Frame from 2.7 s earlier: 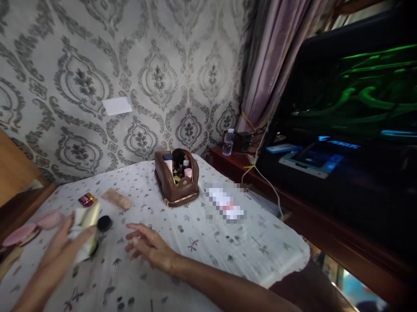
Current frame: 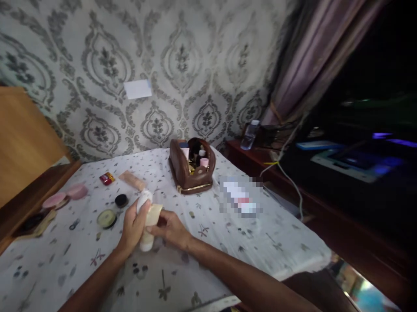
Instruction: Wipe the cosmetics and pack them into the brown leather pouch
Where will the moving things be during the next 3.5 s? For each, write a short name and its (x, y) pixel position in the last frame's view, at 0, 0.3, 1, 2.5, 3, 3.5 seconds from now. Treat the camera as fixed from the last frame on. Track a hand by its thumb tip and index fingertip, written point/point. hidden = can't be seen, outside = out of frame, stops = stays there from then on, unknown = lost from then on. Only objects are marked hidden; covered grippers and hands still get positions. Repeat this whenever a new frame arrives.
cream tube with white cap: (150, 225) (164, 204) (189, 184) (177, 202) (230, 156) (197, 129)
white wipe: (144, 200) (153, 200) (172, 198) (171, 177) (181, 151) hidden
right hand: (144, 232)/(144, 221) (158, 211)/(157, 199) (186, 195)/(182, 186) (173, 217)/(175, 198) (222, 163)/(220, 152) (196, 128)/(195, 127)

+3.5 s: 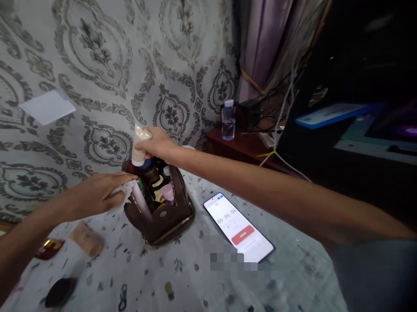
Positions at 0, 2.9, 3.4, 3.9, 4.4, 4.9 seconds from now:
white wipe: hidden (122, 195) (122, 194) (122, 194) (123, 193) (111, 189)
left hand: (125, 192)/(138, 179) (122, 195)/(134, 183) (122, 194)/(136, 182) (121, 193)/(135, 181) (120, 194)/(135, 179) (112, 192)/(119, 168)

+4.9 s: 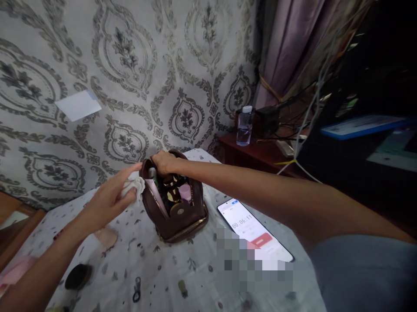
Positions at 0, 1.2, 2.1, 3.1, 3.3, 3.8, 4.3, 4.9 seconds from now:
white wipe: (134, 185) (100, 270) (12, 294) outside outside outside outside outside
small pink jar: (18, 270) (18, 270) (0, 281) outside (93, 306) outside outside outside
left hand: (135, 187)/(141, 165) (90, 276)/(109, 264) outside/(9, 271) outside/(60, 308) outside outside/(81, 300) outside outside/(75, 309)

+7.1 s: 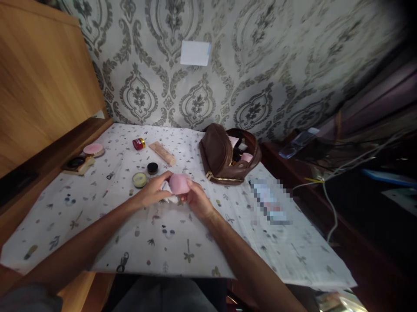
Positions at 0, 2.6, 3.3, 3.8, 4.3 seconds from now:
white wipe: (169, 194) hidden (161, 181) (97, 150) (108, 154)
flat round pink compact: (94, 149) (94, 149) (94, 149) (102, 148) (111, 147)
right hand: (186, 179)/(178, 186) (233, 139)/(231, 134) (175, 169)/(174, 173) (163, 170)/(165, 173) (165, 172)/(165, 176)

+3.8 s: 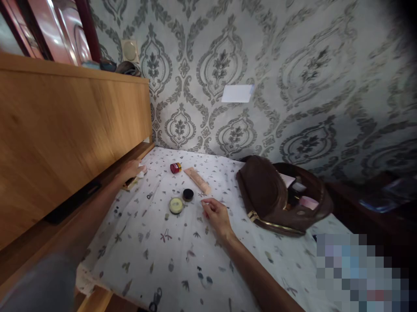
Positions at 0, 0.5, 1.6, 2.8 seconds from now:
white wipe: (141, 170) (150, 175) (183, 172) (205, 218)
flat round pink compact: (145, 169) (152, 169) hidden (162, 182)
red jar with gold lid: (175, 167) (175, 167) hidden (192, 226)
left hand: (144, 168)/(143, 165) (156, 173)/(155, 169) (188, 171)/(186, 169) (215, 203)/(212, 212)
right hand: (200, 201)/(200, 204) (202, 203)/(200, 206) (204, 208)/(200, 205) (196, 251)/(199, 230)

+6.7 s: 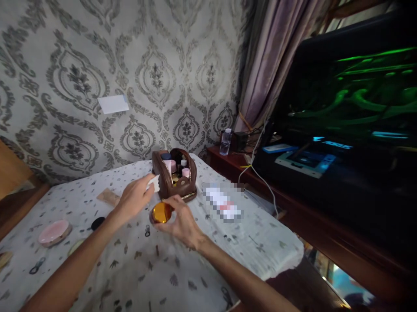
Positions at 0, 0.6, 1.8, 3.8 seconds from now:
white wipe: (154, 184) (162, 162) hidden (154, 163)
red jar with gold lid: (161, 213) (177, 161) hidden hidden
left hand: (153, 183)/(157, 182) (161, 170)/(170, 162) (160, 167)/(170, 162) (155, 165)/(162, 158)
right hand: (155, 225)/(159, 206) (176, 167)/(179, 158) unknown

